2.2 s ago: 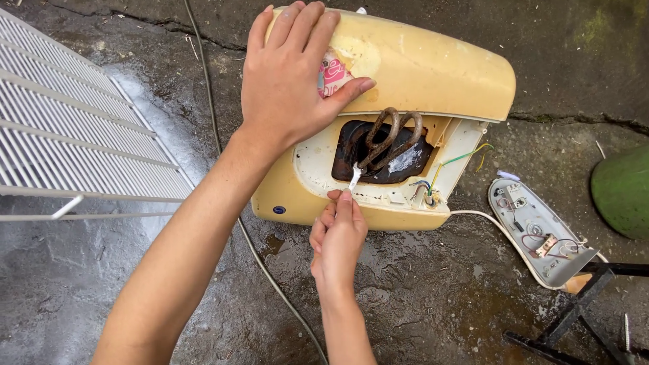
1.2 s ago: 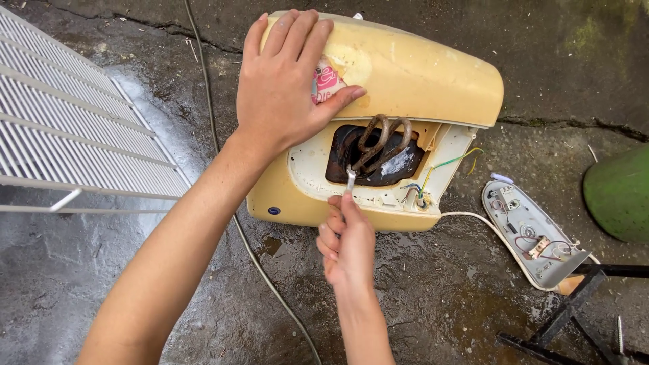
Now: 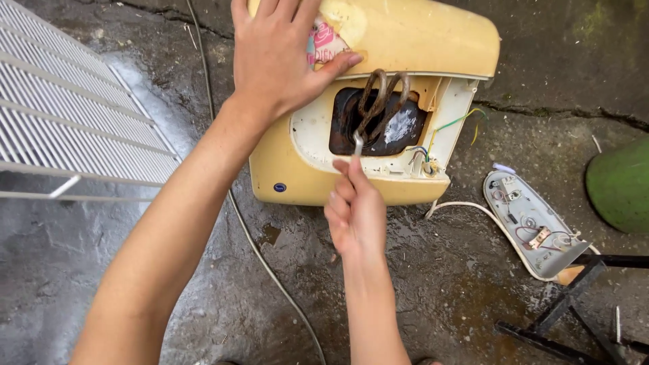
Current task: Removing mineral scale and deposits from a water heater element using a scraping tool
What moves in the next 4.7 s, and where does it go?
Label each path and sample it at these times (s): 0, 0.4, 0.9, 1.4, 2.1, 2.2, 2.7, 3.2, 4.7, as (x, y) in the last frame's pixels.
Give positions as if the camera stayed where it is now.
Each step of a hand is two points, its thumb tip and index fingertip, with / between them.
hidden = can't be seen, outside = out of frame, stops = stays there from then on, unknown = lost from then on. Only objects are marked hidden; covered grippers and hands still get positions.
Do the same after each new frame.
metal open-end wrench: (357, 152) (360, 180) (552, 101) (387, 132) (426, 81) (402, 93) (391, 83) (374, 112) (469, 83)
rusty coiled heating element: (380, 104) (380, 104) (380, 104) (380, 104) (373, 113) (366, 116) (365, 118) (357, 122) (365, 126)
right hand: (359, 160)/(339, 163) (362, 189)/(342, 191) (527, 117)/(489, 122) (389, 140)/(374, 158) (415, 96)/(397, 91) (397, 111)/(385, 99) (394, 98)/(384, 90) (380, 129)/(378, 97) (464, 104)/(445, 118)

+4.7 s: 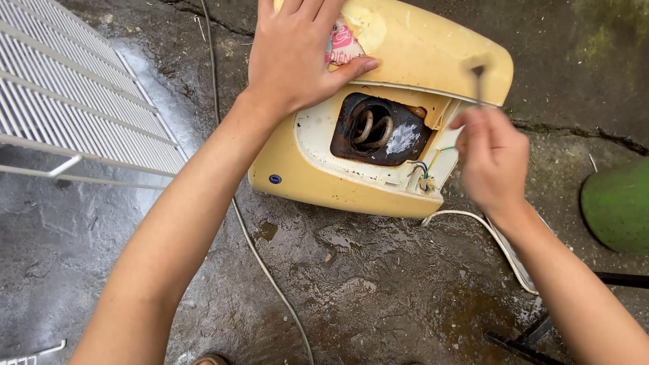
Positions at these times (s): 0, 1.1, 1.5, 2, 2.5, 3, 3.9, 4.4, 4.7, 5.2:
yellow water heater: (377, 102) (377, 103) (376, 103) (378, 103) (381, 104) (382, 105) (379, 107) (376, 113) (379, 120) (349, 119)
metal open-end wrench: (479, 95) (425, 108) (417, 113) (403, 118) (516, 138) (513, 124) (490, 129) (443, 177) (460, 183) (518, 265)
left hand: (382, 59)/outside (383, 60)/outside (384, 67)/outside (383, 60)/outside (383, 61)/outside (384, 73)/outside (384, 72)/outside (405, 211)/(400, 143) (367, 233)/(411, 165) (357, 202)/(382, 147)
right hand: (472, 115)/(453, 127) (395, 131)/(428, 149) (391, 130)/(421, 153) (380, 129)/(405, 154) (500, 133)/(483, 175) (498, 124)/(470, 152) (475, 135)/(448, 149) (436, 176)/(424, 170) (458, 181)/(444, 172) (511, 260)/(475, 256)

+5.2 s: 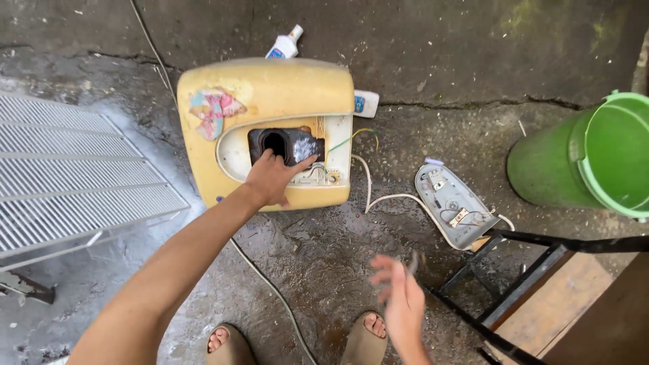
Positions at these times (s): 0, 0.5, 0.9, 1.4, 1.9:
yellow water heater: (268, 134) (287, 180) (304, 184) (316, 159) (275, 137)
metal open-end wrench: (411, 270) (501, 219) (582, 174) (585, 123) (602, 155)
black metal-framed wooden chair: (558, 304) (558, 304) (591, 151) (646, 105) (584, 167)
left hand: (288, 208)/(310, 158) (309, 242)/(321, 189) (328, 244)/(333, 192) (363, 232)/(338, 183) (503, 225)/(485, 206)
right hand: (402, 266)/(378, 260) (556, 256)/(539, 243) (568, 171)/(552, 167) (577, 120)/(561, 133) (599, 151)/(598, 172)

